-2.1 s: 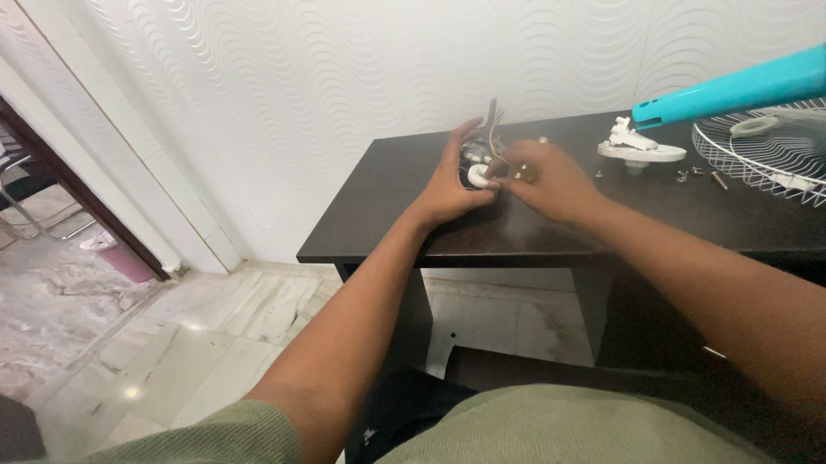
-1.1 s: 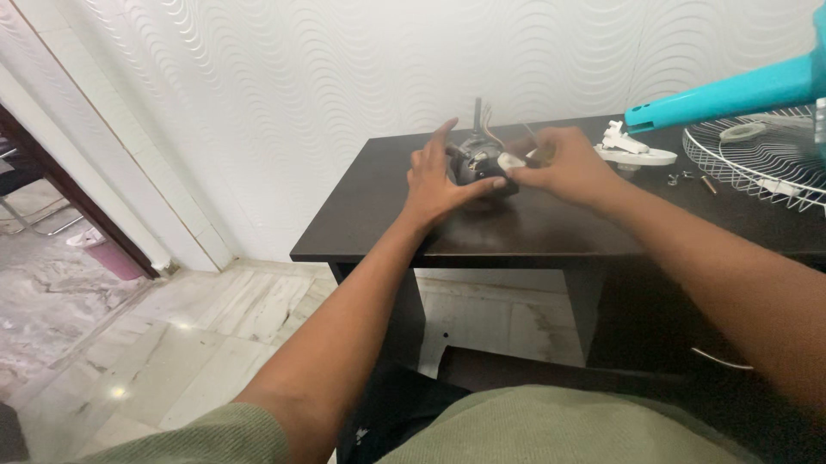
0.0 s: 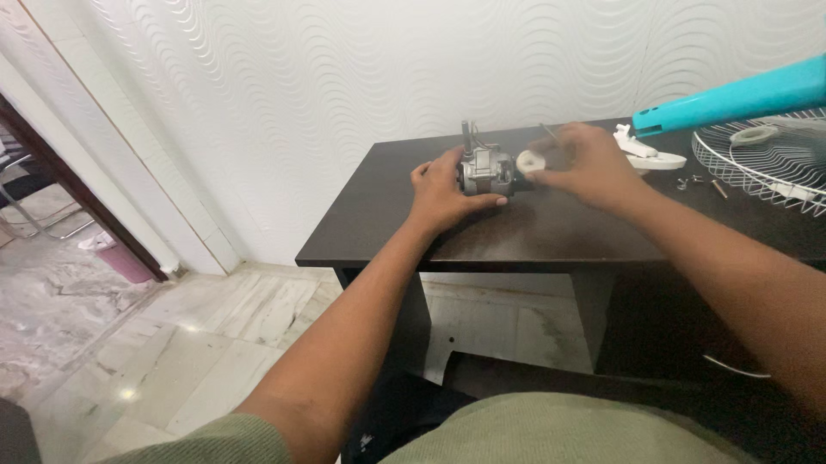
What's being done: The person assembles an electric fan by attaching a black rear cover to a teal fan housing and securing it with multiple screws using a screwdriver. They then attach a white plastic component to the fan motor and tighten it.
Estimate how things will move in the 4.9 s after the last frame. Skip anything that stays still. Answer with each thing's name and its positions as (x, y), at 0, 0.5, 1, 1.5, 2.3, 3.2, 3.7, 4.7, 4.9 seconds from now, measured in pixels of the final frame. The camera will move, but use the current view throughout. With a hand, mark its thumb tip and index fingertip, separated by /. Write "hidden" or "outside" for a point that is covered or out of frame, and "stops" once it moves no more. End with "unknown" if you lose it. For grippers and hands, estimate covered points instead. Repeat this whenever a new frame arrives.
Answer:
yellow-handled screwdriver: (555, 138) (545, 140) (585, 129) (625, 158) (603, 175) (595, 184) (594, 183) (565, 115) (556, 118)
left hand: (504, 206)/(463, 150) (503, 206)/(468, 148) (502, 206)/(464, 152) (504, 204)/(470, 152) (505, 205)/(469, 150) (507, 191)/(459, 115) (520, 197)/(512, 157) (527, 190)/(512, 167) (527, 189)/(511, 166)
right hand: (533, 179)/(537, 149) (529, 178)/(531, 151) (557, 128)/(583, 170) (610, 169)/(619, 164) (599, 190)/(611, 183) (588, 199)/(598, 184) (586, 202)/(590, 183) (544, 146)/(543, 135) (540, 150)/(536, 135)

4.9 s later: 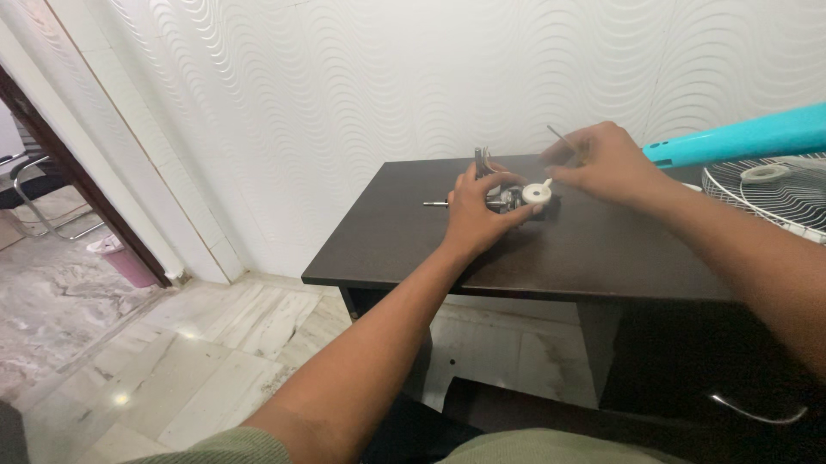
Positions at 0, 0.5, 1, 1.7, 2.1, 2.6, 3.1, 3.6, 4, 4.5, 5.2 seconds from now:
yellow-handled screwdriver: (569, 144) (561, 152) (547, 155) (556, 163) (551, 165) (552, 168) (548, 169) (545, 172) (559, 150) (580, 151) (568, 155)
right hand: (552, 174)/(548, 160) (549, 180)/(542, 174) (544, 182)/(536, 177) (546, 195)/(539, 186) (543, 196)/(543, 186) (542, 195)/(547, 182) (545, 189)/(544, 183) (548, 192)/(550, 181) (545, 176)/(558, 149) (582, 161)/(568, 152) (573, 165)/(562, 161)

